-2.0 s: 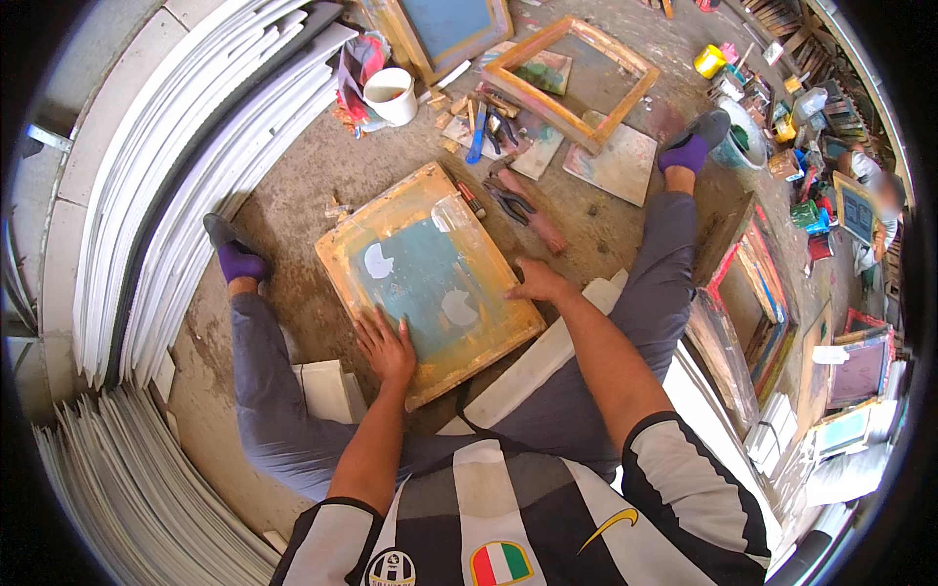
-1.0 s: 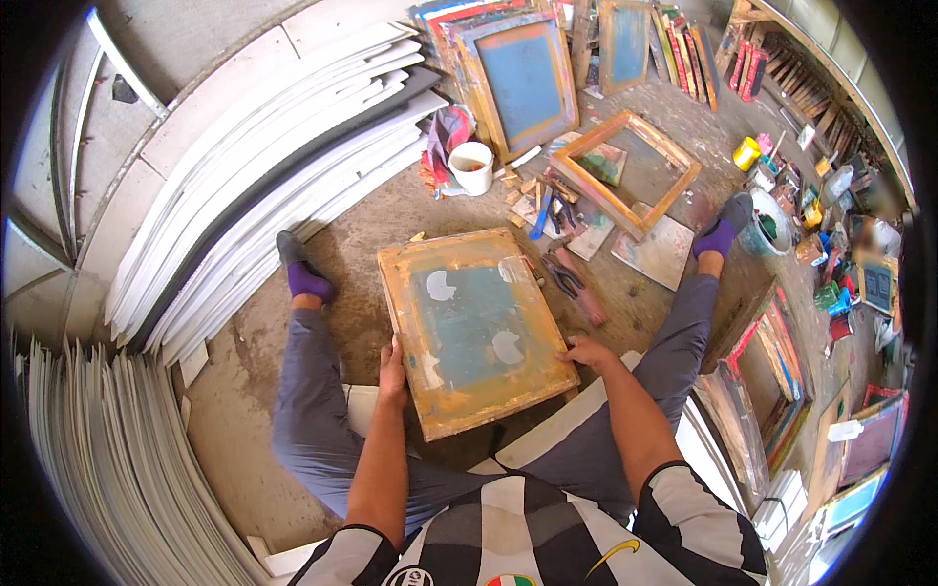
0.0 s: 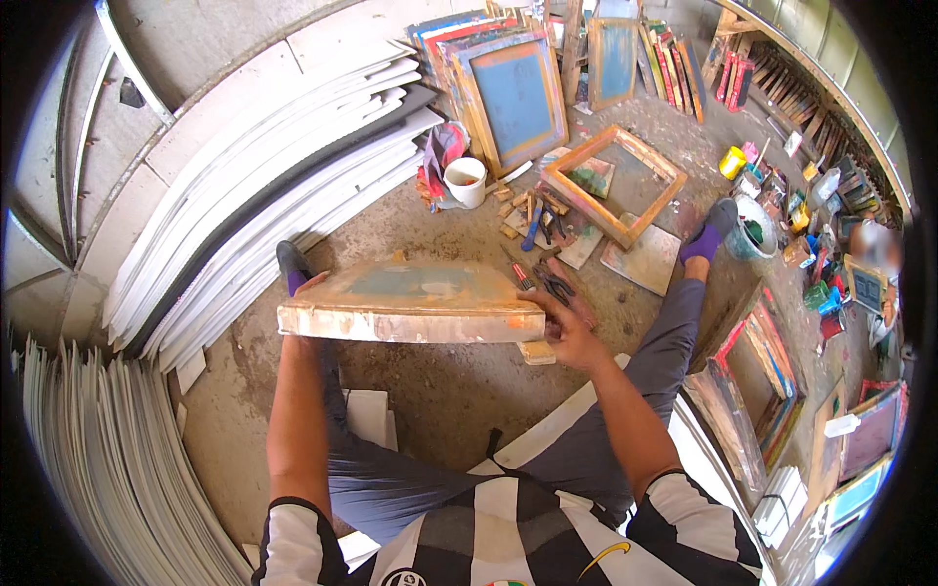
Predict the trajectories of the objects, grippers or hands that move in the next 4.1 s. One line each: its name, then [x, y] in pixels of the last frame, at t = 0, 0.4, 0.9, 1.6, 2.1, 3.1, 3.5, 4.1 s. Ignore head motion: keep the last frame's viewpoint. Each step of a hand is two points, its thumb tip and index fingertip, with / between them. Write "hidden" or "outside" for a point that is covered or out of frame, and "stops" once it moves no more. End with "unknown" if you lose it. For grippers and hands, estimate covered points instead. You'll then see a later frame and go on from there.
wooden screen-printing frame with apple logos: [413, 297] [410, 292] [423, 266] [430, 240] [420, 249] [424, 289] [393, 210] [434, 286]
small wooden block: [536, 352] [529, 353] [502, 326] [502, 255] [490, 247] [401, 163] [450, 201] [538, 273]
left hand: [319, 275]/[336, 272] [311, 240]/[334, 239] [338, 218]/[365, 221] [414, 251]/[431, 244] [410, 244]/[386, 190] [381, 245]/[347, 267] [376, 204]/[327, 214] [447, 313]/[431, 288]
right hand: [529, 339]/[523, 295] [517, 353]/[523, 303] [497, 340]/[517, 298] [492, 279]/[513, 255] [490, 272]/[506, 239] [491, 269]/[502, 254] [521, 294]/[531, 283] [570, 245]/[532, 250]

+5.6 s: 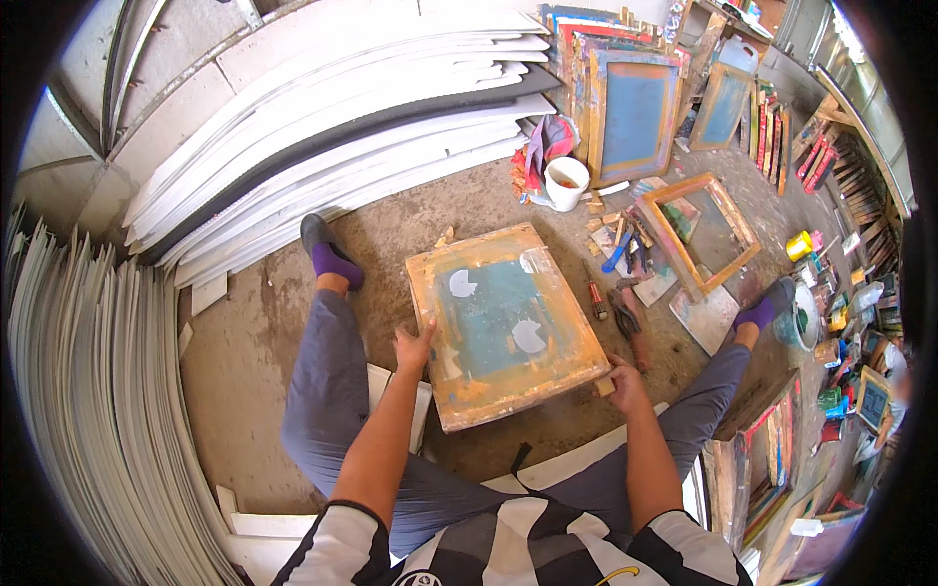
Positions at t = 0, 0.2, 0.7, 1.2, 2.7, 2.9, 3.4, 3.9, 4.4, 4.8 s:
wooden screen-printing frame with apple logos: [498, 322] [513, 332] [508, 338] [510, 339] [505, 323] [475, 305] [469, 289] [475, 276] [455, 273] [450, 276]
hammer with reddish wooden handle: [633, 328] [633, 328] [633, 328] [633, 328] [633, 328] [633, 328] [633, 328] [628, 318] [631, 323] [607, 334]
small wooden block: [604, 385] [610, 401] hidden hidden hidden hidden [584, 296] [582, 266] [551, 290] [547, 306]
left hand: [444, 323]/[423, 323] [460, 328]/[456, 338] [473, 338]/[457, 342] [475, 344]/[459, 351] [444, 324]/[449, 336] [411, 306]/[420, 319] [406, 308]/[435, 309] [441, 321]/[459, 318] [394, 320]/[412, 320] [382, 315]/[402, 325]
right hand: [610, 373]/[603, 354] [617, 370]/[606, 372] [484, 257]/[494, 242] [492, 218]/[494, 217] [572, 267]/[579, 261] [592, 327]/[603, 316] [585, 301]/[589, 292] [625, 334]/[641, 321] [633, 349]/[649, 339] [604, 365]/[613, 356]

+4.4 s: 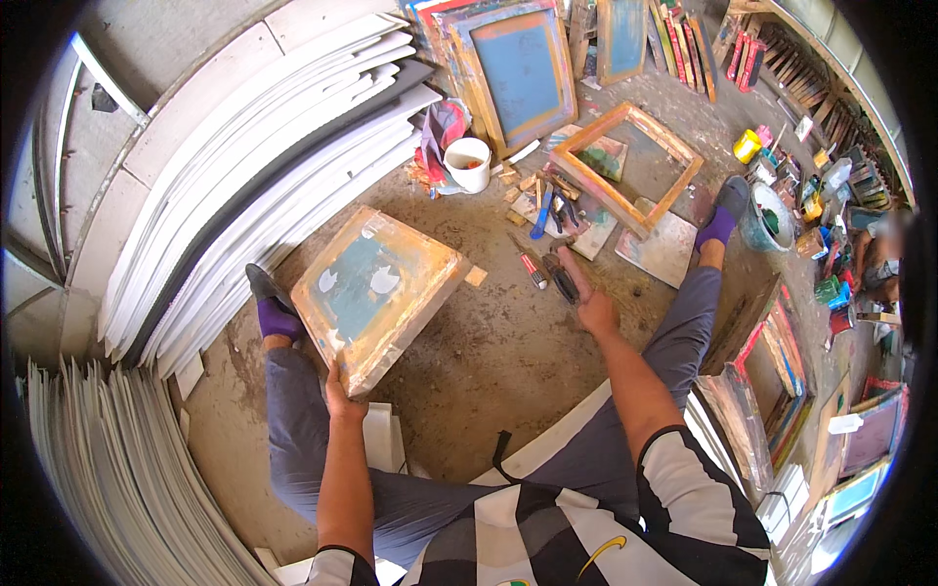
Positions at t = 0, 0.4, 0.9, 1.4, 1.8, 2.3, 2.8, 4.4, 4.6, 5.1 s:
hammer with reddish wooden handle: [576, 277] [549, 299] [504, 324] [494, 323] [505, 332] [500, 353] [524, 348] [526, 311] [533, 309] [522, 322]
small wooden block: [475, 275] [481, 291] [474, 300] [472, 317] [478, 304] [474, 276] [487, 276] [484, 288] [481, 318] [481, 329]
left hand: [334, 358]/[353, 350] [326, 355]/[351, 357] [326, 354]/[340, 368] [321, 352]/[333, 366] [325, 350]/[339, 366] [330, 349]/[341, 359] [335, 350]/[352, 359] [334, 358]/[337, 372] [328, 373]/[327, 389] [434, 281]/[423, 293]
right hand: [582, 304]/[598, 288] [552, 333]/[561, 320] [517, 360]/[530, 330] [511, 364]/[524, 330] [517, 368]/[529, 339] [515, 389]/[526, 357] [531, 386]/[544, 354] [532, 345]/[545, 316] [533, 347]/[547, 320] [527, 357]/[541, 328]

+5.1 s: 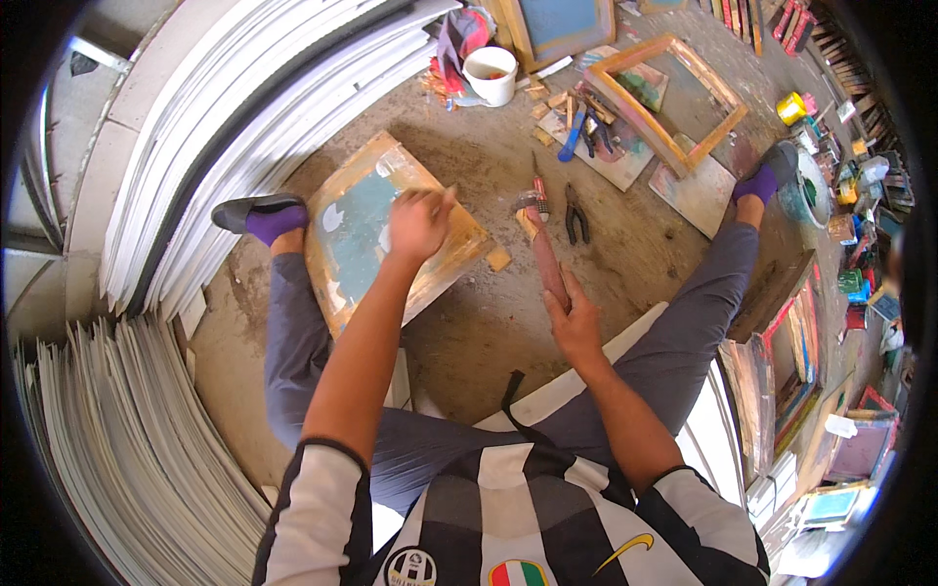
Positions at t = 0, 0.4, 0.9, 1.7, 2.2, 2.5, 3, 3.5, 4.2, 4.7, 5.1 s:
hammer with reddish wooden handle: [545, 255] [532, 294] [527, 301] [527, 309] [533, 292] [526, 304] [536, 297] [535, 297] [533, 303] [545, 305] [545, 306]
small wooden block: [498, 259] [499, 271] [499, 278] [500, 278] [502, 278] [500, 279] stops
left hand: [448, 203]/[436, 215] [493, 217]/[467, 227] [488, 217]/[471, 222] stops
right hand: [548, 296]/[566, 263] [545, 344]/[559, 304] [544, 355]/[556, 314] [545, 359]/[557, 318] [547, 359]/[560, 316] [546, 358]/[556, 317] [549, 353]/[560, 311] [543, 361]/[562, 307] [548, 356]/[559, 313] stops

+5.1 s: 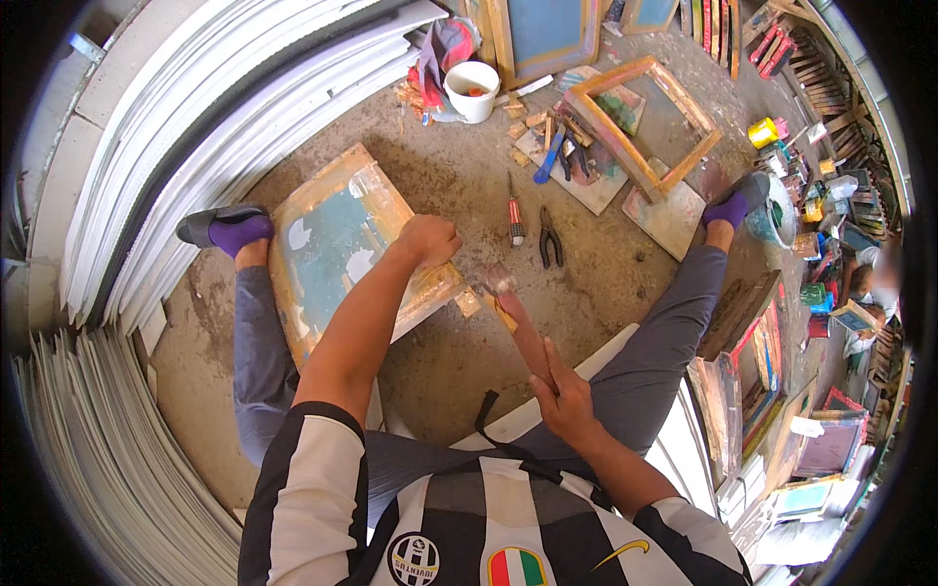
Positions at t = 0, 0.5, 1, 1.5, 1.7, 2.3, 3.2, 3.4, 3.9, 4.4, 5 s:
wooden screen-printing frame with apple logos: [359, 258] [358, 257] [350, 262] [344, 260] [347, 261] [335, 284] [302, 202] [307, 197] [340, 225] [329, 249] [309, 300]
hammer with reddish wooden handle: [525, 334] [509, 335] [539, 321] [552, 305] [547, 295] [549, 318] stops
small wooden block: [467, 303] [460, 295] [458, 285] [458, 267] [464, 259] [471, 259] [511, 296] [509, 294] [502, 300] stops
left hand: [459, 241]/[442, 243] [458, 244]/[441, 241] [415, 312]/[412, 268] [401, 299]/[405, 253] [396, 293]/[406, 245] [364, 285]/[390, 228] [323, 156]/[270, 153] [272, 128]/[228, 142] [239, 155]/[223, 190] [235, 206]/[197, 210] [221, 292]/[186, 292]
right hand: [529, 379]/[542, 338] [528, 376]/[534, 343] [543, 351]/[552, 319] [561, 327]/[564, 296] [553, 320]/[562, 289] [449, 276]/[478, 244] [511, 320]/[525, 291] [510, 314]/[525, 285] [506, 296]/[520, 271] [420, 310]/[414, 313] [438, 283]/[428, 295]

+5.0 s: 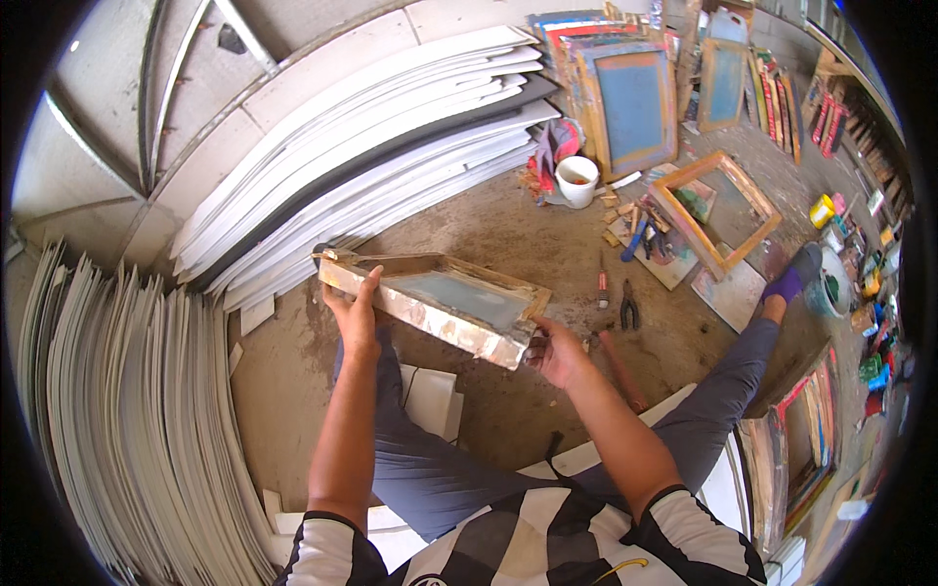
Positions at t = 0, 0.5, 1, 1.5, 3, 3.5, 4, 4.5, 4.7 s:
wooden screen-printing frame with apple logos: [437, 303] [475, 290] [494, 287] [498, 276] [500, 258] [505, 257] stops
red-handled screwdriver: [602, 286] hidden hidden hidden [607, 288] [618, 333] [614, 342] [550, 342] [538, 346]
left hand: [375, 272]/[333, 272] [390, 308]/[375, 296] [426, 316]/[408, 303] [441, 317]/[410, 298] [434, 316]/[438, 310] [466, 324]/[458, 316] [491, 333]/[470, 325] [520, 329]/[522, 336] [527, 329]/[539, 341]
right hand: [536, 317]/[526, 326] [578, 253]/[561, 257] [614, 251]/[595, 254] [614, 245]/[595, 239] [606, 317]/[611, 298] [623, 342]/[622, 343] [614, 350]/[613, 353] [559, 354]/[556, 359] [544, 355]/[545, 361]

